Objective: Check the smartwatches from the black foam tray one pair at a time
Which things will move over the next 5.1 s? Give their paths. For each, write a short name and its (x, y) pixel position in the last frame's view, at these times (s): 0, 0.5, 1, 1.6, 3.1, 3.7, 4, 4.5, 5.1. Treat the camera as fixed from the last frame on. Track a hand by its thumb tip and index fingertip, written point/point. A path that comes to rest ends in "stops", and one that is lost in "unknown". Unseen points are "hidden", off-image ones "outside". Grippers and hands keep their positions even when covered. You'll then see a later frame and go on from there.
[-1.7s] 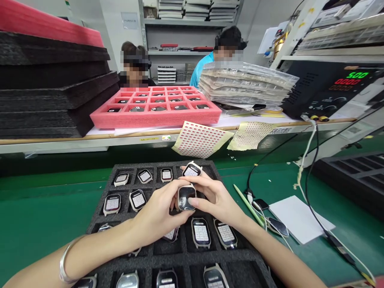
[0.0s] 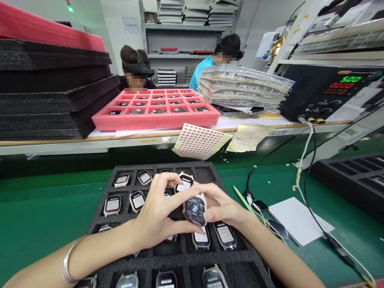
smartwatch with silver case: (195, 210) (194, 209) (193, 207) (193, 210) (187, 202) (185, 197) (186, 197) (178, 191) (176, 190)
smartwatch with silver case: (184, 184) (184, 184) (183, 184) (183, 184) (185, 178) (192, 172) (193, 172) (198, 172) (199, 175)
left hand: (198, 223)/(200, 189) (198, 222)/(198, 188) (197, 220)/(197, 187) (197, 222)/(199, 189) (191, 208)/(193, 186) (188, 208)/(192, 186) (189, 210)/(193, 186) (186, 206)/(184, 180) (179, 183)/(184, 175)
right hand: (207, 220)/(189, 201) (205, 217)/(186, 194) (204, 214)/(184, 193) (206, 220)/(184, 197) (200, 196)/(182, 188) (189, 195)/(183, 180) (186, 197)/(182, 182) (199, 171)/(198, 153) (200, 172)/(195, 160)

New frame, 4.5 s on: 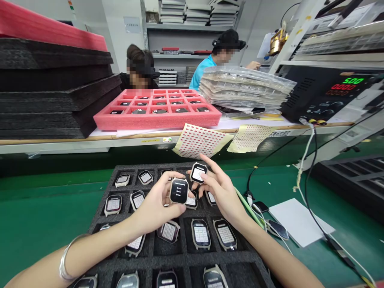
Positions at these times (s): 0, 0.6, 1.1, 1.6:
left hand: (187, 207)/(185, 180) (181, 184)/(185, 175) (187, 195)/(189, 178) (186, 195)/(188, 182)
right hand: (200, 172)/(200, 154) (201, 173)/(196, 160) (199, 173)/(194, 161) (199, 174)/(193, 161)

